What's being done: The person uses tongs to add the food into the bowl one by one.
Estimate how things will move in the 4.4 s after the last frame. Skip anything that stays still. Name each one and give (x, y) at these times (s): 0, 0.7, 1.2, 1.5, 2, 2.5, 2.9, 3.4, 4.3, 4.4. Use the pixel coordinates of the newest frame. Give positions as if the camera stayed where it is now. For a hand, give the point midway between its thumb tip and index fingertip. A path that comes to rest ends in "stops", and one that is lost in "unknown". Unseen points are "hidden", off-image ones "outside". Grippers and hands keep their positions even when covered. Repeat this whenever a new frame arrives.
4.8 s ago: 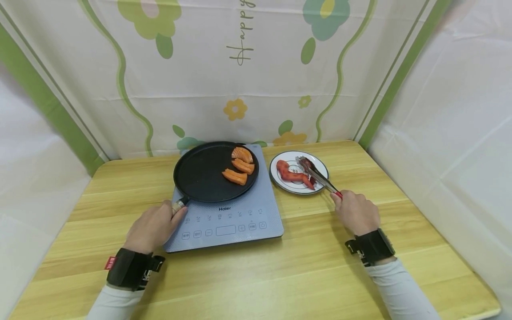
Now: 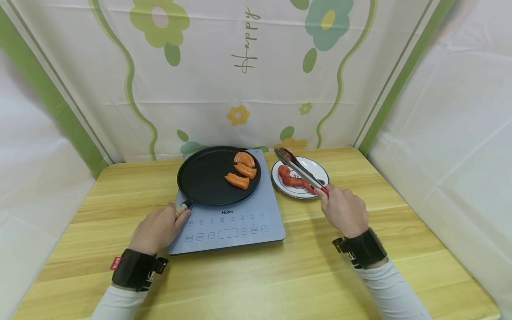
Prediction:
metal tongs with red handles: (303, 172) (296, 171) (290, 172) (287, 171) (281, 173) (275, 175) (270, 178) (266, 179) (255, 193) (254, 194)
round dark red tomato slice: (287, 156) (279, 155) (272, 156) (268, 155) (262, 158) (255, 160) (250, 163) (245, 164) (232, 181) (231, 182)
right hand: (323, 198) (316, 196) (311, 197) (309, 197) (305, 198) (299, 201) (297, 204) (292, 206) (281, 218) (280, 219)

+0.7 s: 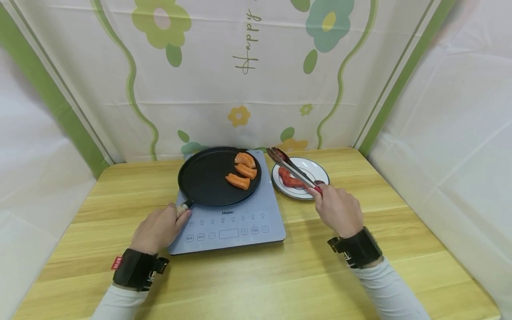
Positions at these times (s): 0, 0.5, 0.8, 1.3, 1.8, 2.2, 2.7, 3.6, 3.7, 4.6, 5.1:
metal tongs with red handles: (297, 172) (291, 172) (287, 171) (282, 174) (276, 176) (271, 178) (266, 180) (256, 194) (255, 195) (250, 201) (253, 196)
round dark red tomato slice: (279, 156) (272, 156) (269, 155) (263, 159) (256, 161) (251, 163) (246, 165) (233, 181) (232, 182) (228, 190) (229, 190)
right hand: (317, 197) (312, 198) (309, 198) (305, 198) (300, 202) (298, 205) (292, 207) (281, 218) stops

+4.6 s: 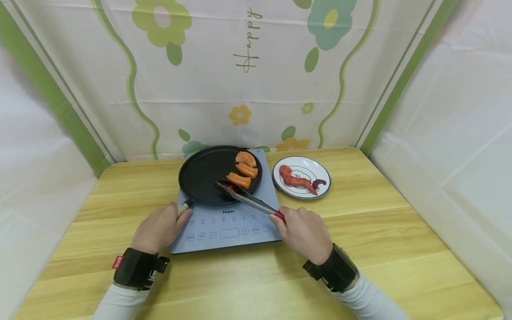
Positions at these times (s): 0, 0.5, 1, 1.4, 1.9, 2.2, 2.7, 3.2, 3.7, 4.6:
metal tongs with red handles: (251, 200) (254, 196) (260, 189) (268, 187) (263, 190) (261, 192) (261, 192) (269, 189) (291, 184) (310, 178)
right hand: (278, 223) (280, 220) (286, 217) (291, 214) (288, 217) (288, 218) (287, 218) (294, 215) (315, 211) (335, 207)

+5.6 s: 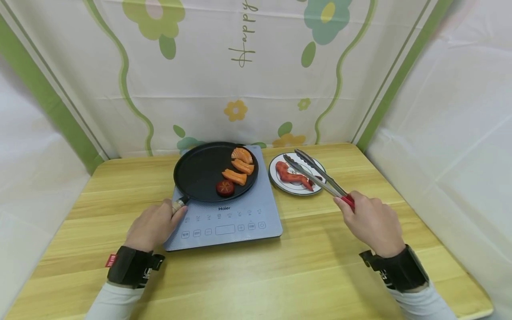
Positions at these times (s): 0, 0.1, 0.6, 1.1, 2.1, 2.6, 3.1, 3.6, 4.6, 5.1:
metal tongs with red handles: (321, 178) (322, 179) (323, 182) (328, 184) (336, 192) (339, 195) (340, 193) (341, 192) (326, 183) (324, 182)
small curved dark purple food piece: (317, 179) (317, 179) (317, 179) (317, 179) (317, 179) (319, 178) (315, 176) (314, 175) (310, 171) (309, 170)
right hand: (347, 209) (348, 210) (349, 213) (353, 215) (361, 222) (362, 223) (365, 221) (366, 220) (344, 205) (343, 206)

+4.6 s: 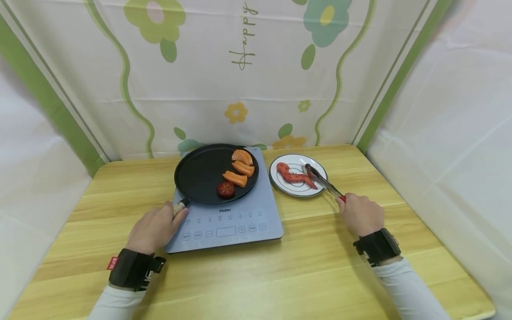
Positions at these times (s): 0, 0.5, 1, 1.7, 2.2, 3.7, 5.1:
metal tongs with red handles: (326, 184) (325, 183) (325, 184) (326, 183) (324, 180) (315, 177) (306, 175)
small curved dark purple food piece: (310, 172) (310, 172) (309, 171) (311, 171) (308, 166) (298, 161) (291, 158)
right hand: (345, 207) (344, 208) (344, 208) (345, 208) (342, 206) (335, 203) (327, 201)

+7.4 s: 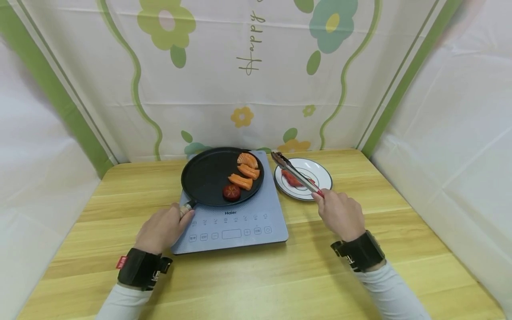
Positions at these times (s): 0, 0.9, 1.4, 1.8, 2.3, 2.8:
metal tongs with red handles: (298, 175) (290, 174) (287, 173) (283, 172) (275, 171) (272, 171)
small curved dark purple food piece: (281, 157) (271, 156) (268, 155) (264, 154) (256, 153) (252, 153)
right hand: (319, 202) (311, 200) (308, 199) (305, 197) (296, 196) (292, 196)

